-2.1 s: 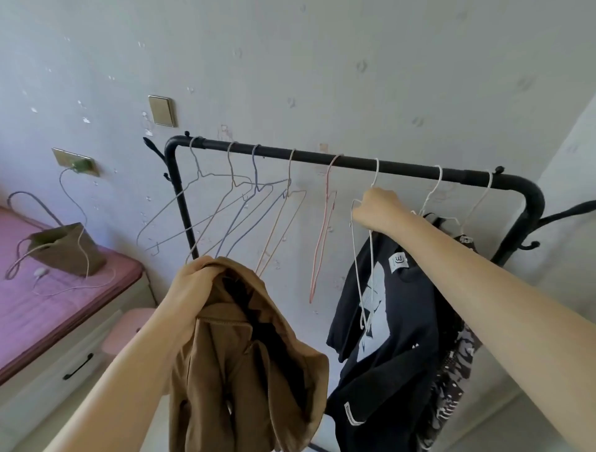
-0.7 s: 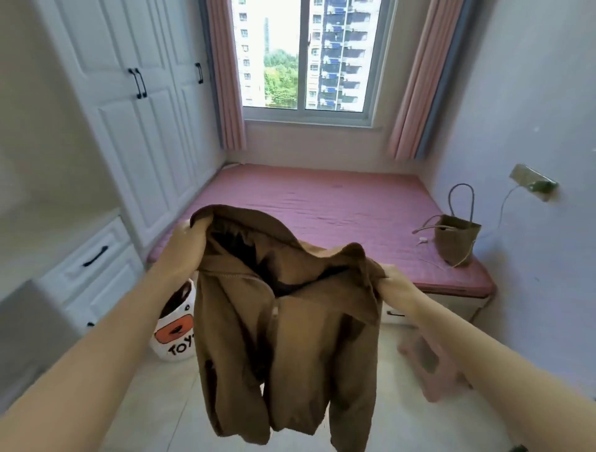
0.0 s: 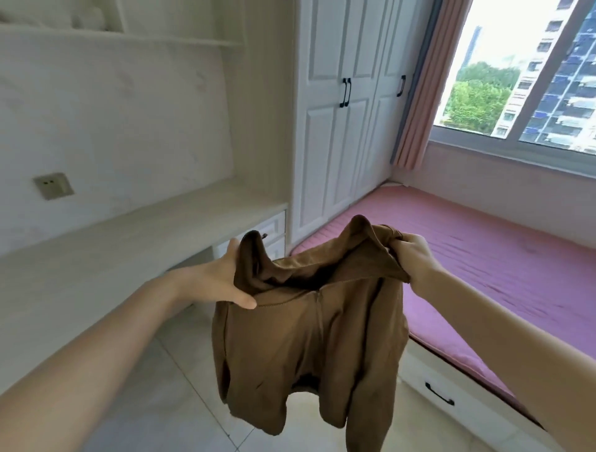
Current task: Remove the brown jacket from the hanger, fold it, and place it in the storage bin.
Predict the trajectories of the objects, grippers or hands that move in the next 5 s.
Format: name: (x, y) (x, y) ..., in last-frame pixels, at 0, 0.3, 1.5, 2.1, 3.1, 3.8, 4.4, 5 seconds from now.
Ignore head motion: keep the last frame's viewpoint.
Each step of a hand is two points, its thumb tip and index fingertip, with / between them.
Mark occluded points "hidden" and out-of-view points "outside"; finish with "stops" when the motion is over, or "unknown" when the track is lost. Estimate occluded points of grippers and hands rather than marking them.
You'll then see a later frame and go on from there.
brown jacket: (312, 331) (294, 287) (170, 296) (46, 313) outside outside outside outside
left hand: (260, 308)/(261, 245) (252, 275)/(251, 239) outside/(9, 322) outside outside outside outside outside
right hand: (391, 249)/(378, 248) (344, 205)/(334, 205) (194, 192)/(196, 205) (94, 173)/(119, 161) outside outside outside (7, 285)/outside

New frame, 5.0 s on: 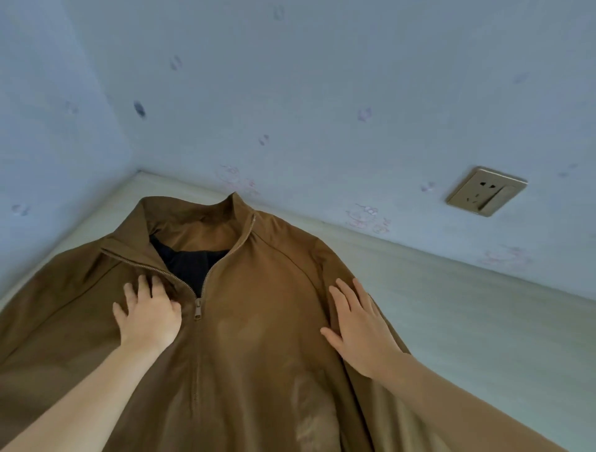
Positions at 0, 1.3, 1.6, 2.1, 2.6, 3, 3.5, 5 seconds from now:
brown jacket: (200, 349) (307, 394) (309, 390) (319, 373) (325, 355) (319, 377) (365, 408) (190, 418)
left hand: (171, 296)/(153, 274) (330, 357)/(307, 306) (327, 356)/(304, 305) (414, 331)/(391, 298) (428, 351)/(393, 304) (437, 366)/(394, 326) (527, 389)/(463, 312) (172, 340)/(170, 321)
right hand: (321, 323)/(331, 281) (474, 370)/(472, 385) (504, 351)/(495, 357) (560, 322)/(555, 296) (579, 373)/(564, 341) outside outside (322, 348)/(322, 343)

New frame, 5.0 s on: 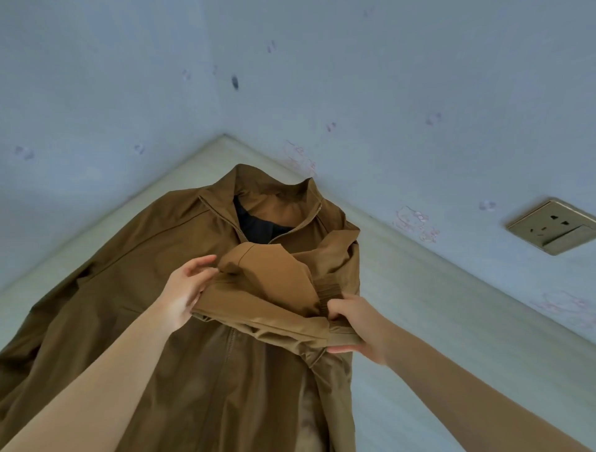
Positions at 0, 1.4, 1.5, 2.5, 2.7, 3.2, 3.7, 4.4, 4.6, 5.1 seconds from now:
brown jacket: (214, 331) (213, 318) (214, 316) (215, 340) (222, 348) (219, 393) (213, 396) (206, 404) (206, 394) (208, 373)
left hand: (216, 274)/(217, 260) (194, 241)/(176, 232) (203, 249)/(184, 231) (293, 314)/(258, 278) (280, 316)/(257, 292) (325, 430)/(308, 424) outside outside outside outside/(193, 423)
right hand: (326, 318)/(327, 314) (306, 302)/(319, 309) (319, 269)/(328, 275) (344, 260)/(359, 250) (351, 248)/(361, 239) (316, 400)/(288, 389) (328, 412)/(317, 392) (264, 406)/(284, 395) (247, 391)/(267, 365) (251, 399)/(256, 372)

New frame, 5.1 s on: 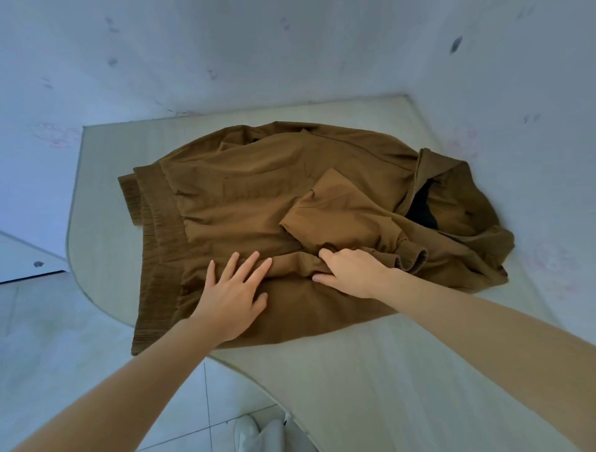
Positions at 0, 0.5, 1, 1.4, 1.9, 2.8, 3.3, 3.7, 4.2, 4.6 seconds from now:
brown jacket: (298, 233) (293, 237) (303, 222) (304, 210) (305, 202) (315, 187) (311, 192) (308, 197) (312, 245) (314, 245)
left hand: (268, 289)/(270, 254) (304, 220)/(291, 225) (336, 167)/(323, 152) (329, 158)/(317, 156) (286, 138)/(284, 147) (307, 114)/(305, 108) (277, 149)/(276, 142) (290, 146)/(302, 124) (287, 240)/(310, 215) (269, 249)/(264, 235)
right hand: (313, 273)/(324, 264) (383, 223)/(400, 216) (414, 214)/(428, 200) (410, 201)/(421, 199) (389, 120)/(394, 134) (377, 100)/(379, 109) (378, 128)/(383, 129) (410, 130)/(414, 135) (418, 214)/(426, 220) (423, 215)/(438, 224)

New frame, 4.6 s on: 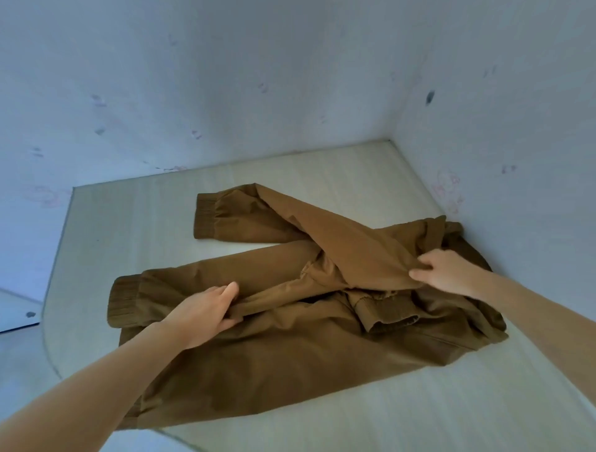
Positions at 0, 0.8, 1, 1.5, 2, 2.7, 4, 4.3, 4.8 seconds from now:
brown jacket: (293, 308) (297, 302) (301, 294) (305, 292) (300, 324) (304, 331) (293, 348) (297, 345) (304, 322)
left hand: (247, 314)/(243, 296) (291, 198)/(275, 208) (308, 198)/(298, 205) (326, 183)/(326, 178) (365, 312)/(345, 301) (350, 341)/(331, 333) (297, 328)/(336, 325) (283, 363)/(323, 316) (319, 350)/(319, 293)
right hand: (407, 271)/(422, 281) (379, 215)/(383, 228) (361, 206)/(363, 225) (397, 216)/(380, 221) (417, 335)/(414, 333) (399, 366)/(400, 346) (381, 268)/(372, 288) (341, 334)/(366, 299) (352, 313)/(341, 270)

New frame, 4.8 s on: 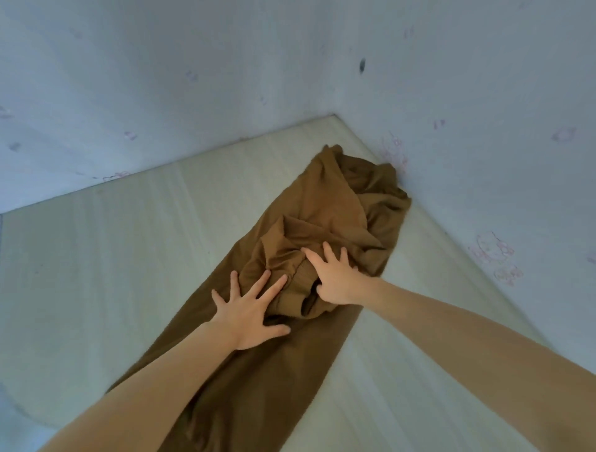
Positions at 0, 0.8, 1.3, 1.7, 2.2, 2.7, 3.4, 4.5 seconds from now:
brown jacket: (275, 303) (307, 277) (311, 292) (319, 310) (321, 317) (327, 328) (320, 255) (319, 246)
left hand: (292, 326)/(285, 273) (301, 273)/(298, 230) (293, 339)/(315, 307) outside/(321, 427) outside/(305, 414) (288, 440)/(296, 420) (266, 287)/(259, 280) (239, 290)/(273, 254)
right hand: (319, 285)/(303, 247) (334, 273)/(309, 241) (382, 331)/(349, 291) (437, 428)/(369, 392) (402, 387)/(355, 366) (396, 386)/(369, 376) (394, 260)/(388, 262) (395, 276)/(368, 236)

